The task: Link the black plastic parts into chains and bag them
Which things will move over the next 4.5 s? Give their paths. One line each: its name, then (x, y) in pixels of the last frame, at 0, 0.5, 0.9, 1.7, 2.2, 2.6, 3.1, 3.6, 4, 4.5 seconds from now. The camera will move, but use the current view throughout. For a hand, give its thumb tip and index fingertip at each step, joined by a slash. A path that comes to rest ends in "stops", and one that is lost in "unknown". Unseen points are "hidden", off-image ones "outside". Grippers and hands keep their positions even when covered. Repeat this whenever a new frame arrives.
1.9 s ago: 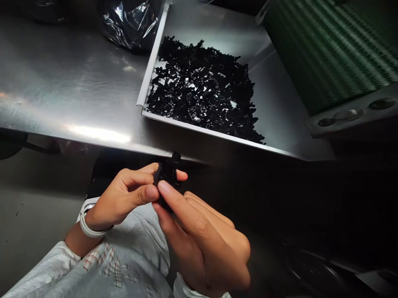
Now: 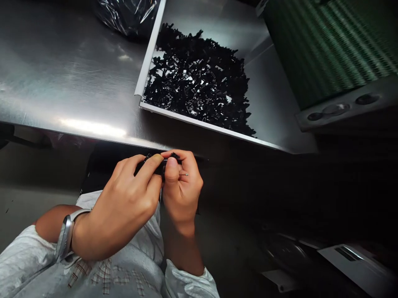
bunch of curved black plastic parts: (163, 164) (170, 163) (165, 163) (160, 171) (138, 166) (129, 167) (134, 163) (132, 173) stops
thin metal pick tool: hidden (213, 172) (197, 179) (208, 184) (169, 187) (155, 186) (183, 173) (167, 188) (164, 187) (168, 198)
left hand: (153, 178)/(156, 175) (157, 184)/(165, 169) (154, 170)/(166, 173) (144, 171)/(152, 182) (126, 148)/(136, 154) (116, 149)/(128, 149) (123, 151)/(133, 155) (121, 146)/(143, 146) (124, 150)/(131, 145) (124, 153)/(131, 146)
right hand: (165, 157)/(161, 158) (193, 151)/(179, 155) (185, 153)/(173, 156) (186, 165)/(175, 169) (144, 180)/(143, 186) (137, 177)/(135, 191) (144, 173)/(154, 162) (135, 182)/(136, 176) (136, 182)/(137, 178) (137, 187)/(139, 180)

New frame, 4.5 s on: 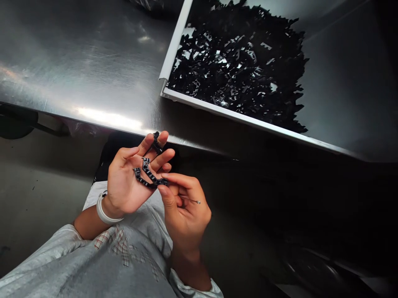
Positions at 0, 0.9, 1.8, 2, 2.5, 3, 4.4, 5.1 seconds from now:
bunch of curved black plastic parts: (149, 171) (155, 179) (151, 179) (151, 180) (153, 184) (153, 185) (150, 177) (151, 181)
thin metal pick tool: (190, 199) (199, 168) (191, 222) (193, 221) (195, 221) (197, 225) (195, 200) (184, 215)
left hand: (141, 146)/(150, 139) (160, 175)/(170, 144) (154, 175)/(169, 141) (153, 173)/(166, 142) (165, 177)/(170, 144) (163, 178)/(173, 145) (145, 146)/(165, 134) (140, 143)/(167, 138)
right hand: (154, 184)/(157, 177) (162, 161)/(164, 160) (173, 181)/(165, 181) (172, 180)/(166, 179) (172, 181)/(167, 181) (171, 184)/(168, 184) (158, 193)/(171, 174) (145, 205)/(161, 204)

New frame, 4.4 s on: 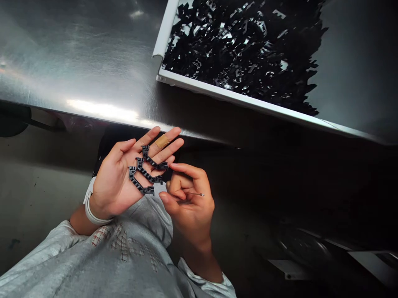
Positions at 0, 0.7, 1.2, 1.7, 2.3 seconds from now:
thin metal pick tool: (195, 195) (183, 212) (177, 216) (182, 210) (189, 203)
left hand: (140, 138)/(162, 123) (133, 136)/(163, 128) (131, 140)/(163, 131) (125, 138)/(161, 124) (117, 129)/(156, 124)
right hand: (156, 188)/(169, 167) (141, 202)/(159, 201) (137, 203)/(150, 196) unknown

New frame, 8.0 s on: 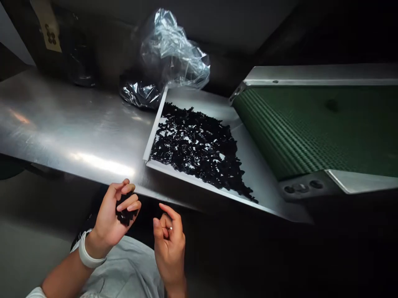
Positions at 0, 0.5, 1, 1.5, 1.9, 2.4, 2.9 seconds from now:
clear plastic bag of black parts: (159, 66) (159, 66) (155, 75) (140, 80) (104, 107) (97, 103) (113, 110)
left hand: (127, 186)/(121, 183) (229, 10)/(231, 14) (175, 71)/(174, 65) (149, 88)/(147, 82) (91, 116)/(111, 104) (97, 105)/(106, 76) (92, 108)/(91, 97)

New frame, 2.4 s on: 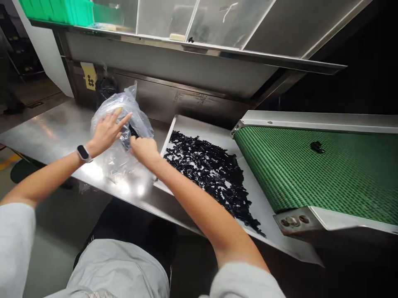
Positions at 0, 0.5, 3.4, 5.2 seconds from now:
clear plastic bag of black parts: (121, 132) (131, 136) (148, 139) (150, 133)
left hand: (121, 133)/(130, 114) (115, 133)/(114, 124) (145, 105)/(156, 108) (143, 117)/(141, 113)
right hand: (133, 148)/(135, 143) (151, 142)/(154, 134) (164, 175)/(159, 154) (155, 152)/(157, 141)

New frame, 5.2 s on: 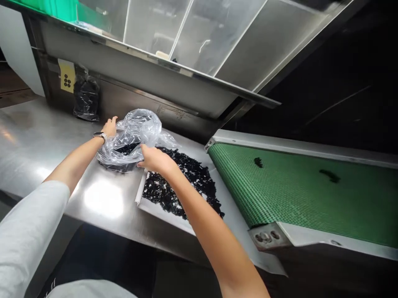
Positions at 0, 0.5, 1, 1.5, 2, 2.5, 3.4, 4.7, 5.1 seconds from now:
thin metal pick tool: hidden hidden hidden hidden hidden hidden (180, 260) (172, 279) hidden
small cluster of black plastic links: hidden hidden hidden hidden (195, 198) (139, 235) (139, 247) (127, 253) (129, 260)
left hand: (125, 125)/(123, 120) (127, 138)/(131, 133) (75, 202)/(83, 196) (67, 226)/(71, 225) (109, 229)/(112, 229) (140, 234)/(141, 228) (131, 256)/(131, 261) (123, 260)/(121, 268) (126, 270)/(126, 268)
right hand: (137, 164)/(139, 151) (135, 148)/(136, 143) (170, 203)/(170, 194) (175, 208)/(172, 207) (183, 196)/(183, 193) (139, 244)/(141, 235) (151, 246)/(149, 234) (134, 266)/(140, 257) (175, 210)/(175, 209)

